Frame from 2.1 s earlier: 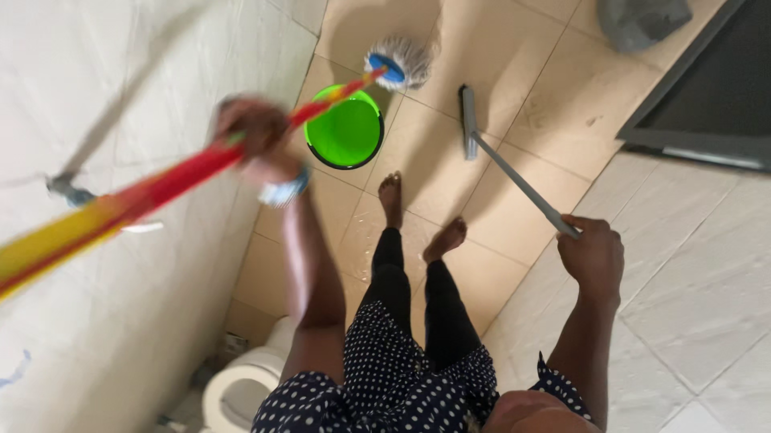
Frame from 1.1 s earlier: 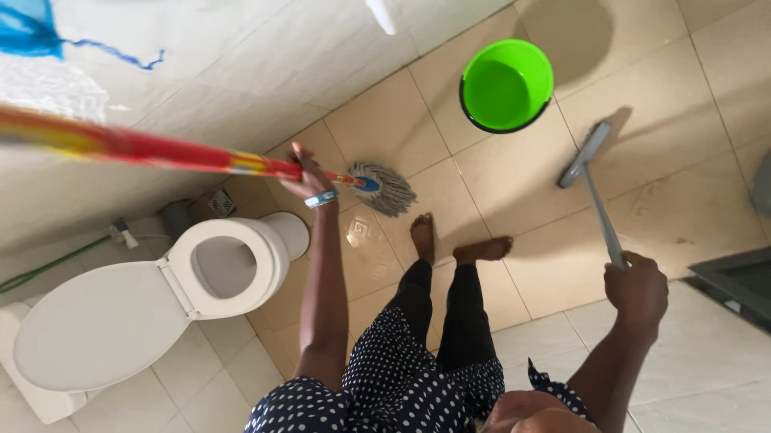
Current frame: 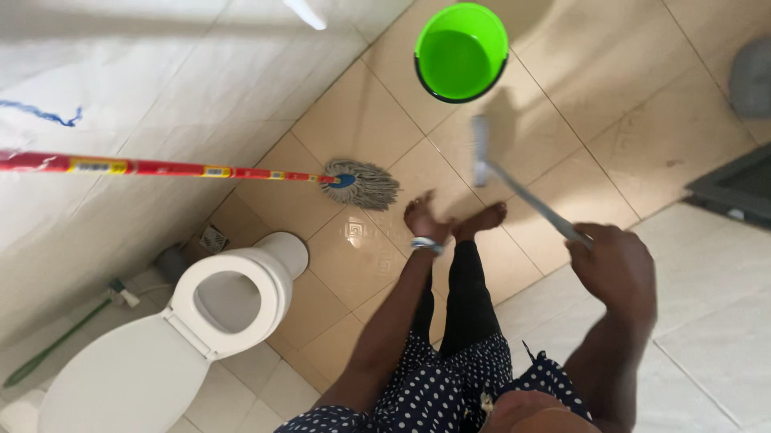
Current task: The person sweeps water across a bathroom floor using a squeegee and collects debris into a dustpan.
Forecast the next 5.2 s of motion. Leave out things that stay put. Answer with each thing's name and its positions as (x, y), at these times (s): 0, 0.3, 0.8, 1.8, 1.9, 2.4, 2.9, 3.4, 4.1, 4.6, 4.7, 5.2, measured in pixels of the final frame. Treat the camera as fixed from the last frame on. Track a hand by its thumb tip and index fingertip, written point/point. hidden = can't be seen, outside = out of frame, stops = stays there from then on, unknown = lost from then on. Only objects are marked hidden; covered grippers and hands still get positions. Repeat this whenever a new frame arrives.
grey long-handled broom: (528, 197) (473, 176) (580, 141) (583, 83) (575, 87) (573, 50) (521, 50) (444, 81) (514, 63) (475, 60) (484, 46) (489, 28)
green plastic bucket: (461, 53) (461, 53) (461, 53) (461, 53) (461, 53) (448, 52) (407, 79) (348, 121) (338, 131) stops
left hand: (453, 211)/(432, 189) (505, 183)/(495, 168) (574, 169)/(575, 166) (583, 110)/(576, 110) (582, 114)/(573, 116) (592, 80)/(577, 87) (538, 63)/(529, 73) (465, 92)/(457, 101) (533, 92)/(526, 93) (495, 88)/(494, 80) (499, 82)/(501, 73) (517, 73)/(510, 49)
right hand: (569, 242)/(571, 230) (544, 213)/(543, 202) (638, 206)/(635, 199) (659, 141)/(656, 131) (662, 137)/(658, 133) (663, 111)/(661, 98) (601, 91)/(594, 79) (517, 107)/(508, 104) (560, 117)/(561, 100) (527, 102)/(520, 97) (535, 93)/(529, 86) (531, 89)/(530, 77)

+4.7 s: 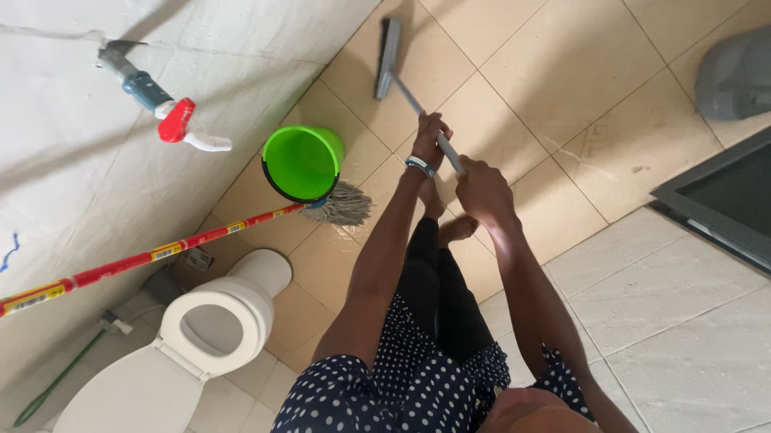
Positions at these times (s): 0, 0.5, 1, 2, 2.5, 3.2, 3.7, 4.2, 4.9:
grey long-handled broom: (419, 111) (423, 93) (439, 89) (497, 102) (580, 115) (631, 83) (601, 69) (591, 63) outside
left hand: (444, 132)/(446, 125) (460, 125)/(451, 103) (470, 123)/(460, 103) (514, 145)/(497, 136) (562, 159)/(567, 148) (608, 125)/(605, 118) (585, 108)/(591, 99) (585, 103)/(581, 97) (532, 43)/(519, 40)
right hand: (461, 175)/(459, 162) (459, 167)/(461, 150) (469, 168)/(474, 148) (528, 192)/(529, 175) (583, 209)/(591, 188) (652, 178)/(652, 159) (634, 152)/(632, 141) (632, 154)/(627, 138) (595, 61)/(587, 52)

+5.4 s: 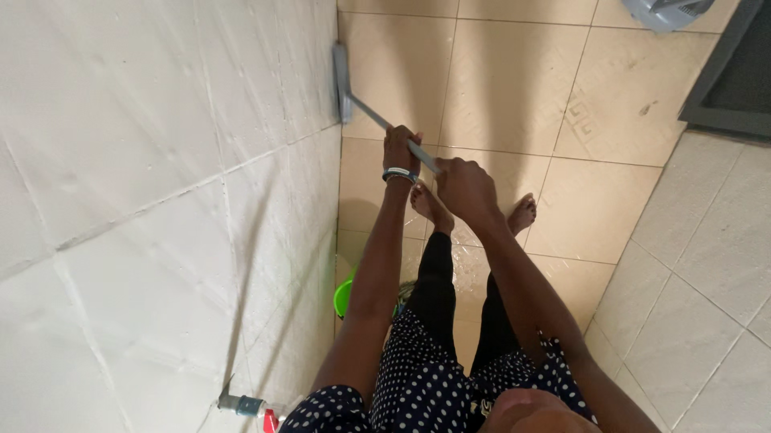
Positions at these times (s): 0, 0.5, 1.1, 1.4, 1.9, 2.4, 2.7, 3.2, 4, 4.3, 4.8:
grey long-handled broom: (382, 123) (419, 93) (402, 45) (421, 21) (445, 25) outside outside (518, 57) (542, 135) (525, 157) (574, 174)
left hand: (424, 134)/(417, 139) (448, 117)/(440, 119) (415, 62)/(416, 67) (452, 63)/(440, 52) (469, 54)/(464, 43) (509, 40)/(501, 20) (566, 47)/(554, 42) (526, 98)/(513, 98) (533, 172)/(526, 169) (526, 189)/(514, 186) (555, 207)/(546, 204)
right hand: (442, 174)/(439, 164) (460, 169)/(459, 151) (456, 106)/(451, 94) (463, 83)/(462, 73) (505, 85)/(499, 74) (550, 61)/(546, 49) (589, 82)/(590, 71) (561, 134)/(556, 129) (559, 213)/(560, 210) (568, 247)/(563, 230) (587, 269)/(583, 257)

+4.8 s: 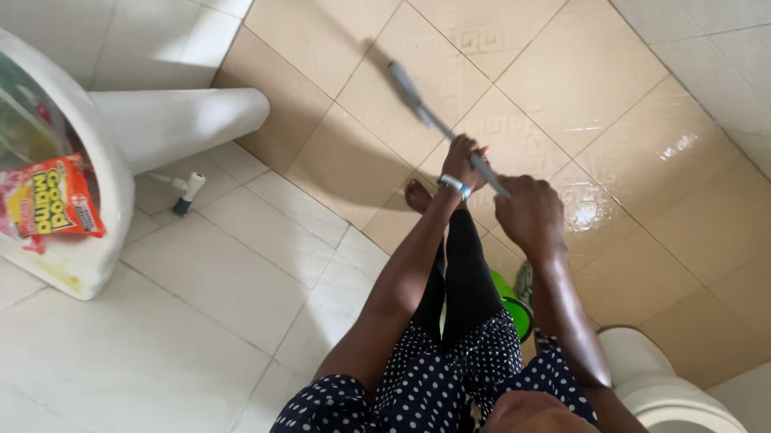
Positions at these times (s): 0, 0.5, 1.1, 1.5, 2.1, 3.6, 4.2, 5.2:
grey long-handled broom: (447, 132) (440, 130) (414, 131) (428, 133) (487, 113) (381, 74) (370, 29) (244, 29)
left hand: (484, 147)/(477, 153) (476, 143)/(474, 141) (456, 135)/(453, 140) (473, 145)/(465, 150) (514, 133)/(510, 138) (420, 92)/(422, 94) (405, 55)/(409, 50) (297, 37)/(301, 41)
right hand: (504, 195)/(499, 186) (490, 177)/(487, 169) (470, 163)/(465, 163) (492, 183)/(489, 170) (532, 177)/(530, 171) (434, 100)/(429, 97) (412, 48)/(417, 53) outside/(270, 2)

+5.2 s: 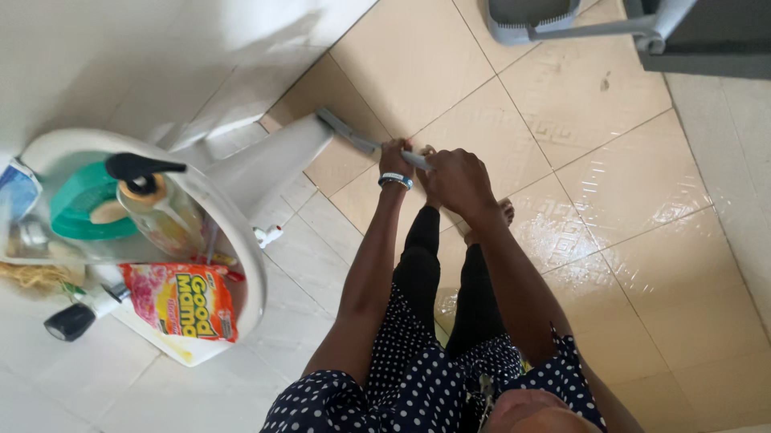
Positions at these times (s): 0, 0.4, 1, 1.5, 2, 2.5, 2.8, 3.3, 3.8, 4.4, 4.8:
grey long-handled broom: (382, 148) (366, 109) (385, 83) (415, 83) (405, 99) (449, 52) (411, 100) (462, 81) (520, 142) (556, 196) (544, 245)
left hand: (414, 141)/(414, 142) (400, 114)/(400, 116) (422, 111)/(422, 113) (449, 100)/(449, 99) (441, 116)/(443, 118) (467, 84)/(478, 78) (439, 110)/(447, 106) (469, 105)/(486, 94) (524, 157)/(531, 158) (550, 204)/(561, 204) (541, 236)/(549, 234)
right hand: (424, 171)/(433, 173) (409, 148)/(411, 145) (420, 145)/(423, 142) (477, 121)/(474, 117) (474, 149)/(471, 138) (490, 126)/(491, 119) (478, 133)/(476, 126) (510, 158)/(510, 157) (578, 221)/(574, 211) (590, 289)/(594, 276) (587, 328)/(586, 316)

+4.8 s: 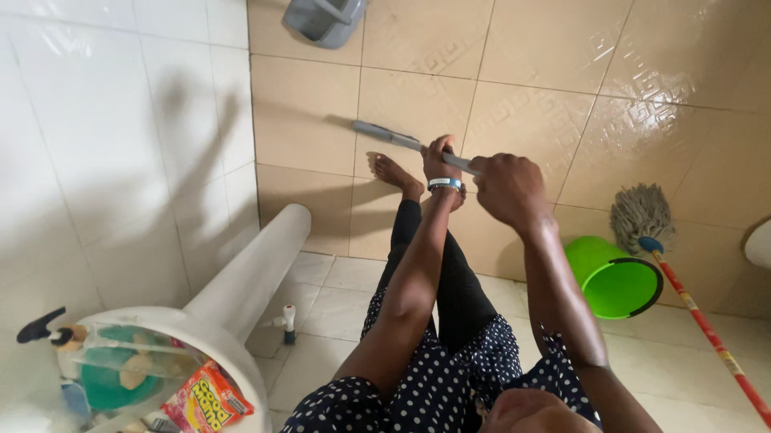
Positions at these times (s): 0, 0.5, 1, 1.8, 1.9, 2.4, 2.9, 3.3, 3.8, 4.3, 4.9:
grey long-handled broom: (424, 148) (489, 117) (471, 152) (509, 135) (533, 135) (541, 125) (497, 118) (509, 91) (482, 57) (457, 27) (450, 20)
left hand: (448, 140)/(452, 133) (515, 131)/(521, 124) (488, 183)/(491, 180) (520, 166)/(528, 166) (539, 172)/(548, 172) (550, 150)/(560, 153) (513, 146)/(520, 146) (521, 124)/(526, 127) (502, 93)/(510, 92) (483, 58)/(492, 54) (479, 59)/(483, 52)
right hand: (482, 180)/(475, 171) (548, 195)/(558, 174) (494, 238)/(501, 217) (543, 227)/(549, 203) (564, 236)/(573, 211) (587, 215)/(591, 188) (552, 203)/(549, 176) (547, 183)/(550, 157) (534, 139)/(533, 110) (511, 96)/(505, 66) (486, 92)/(483, 66)

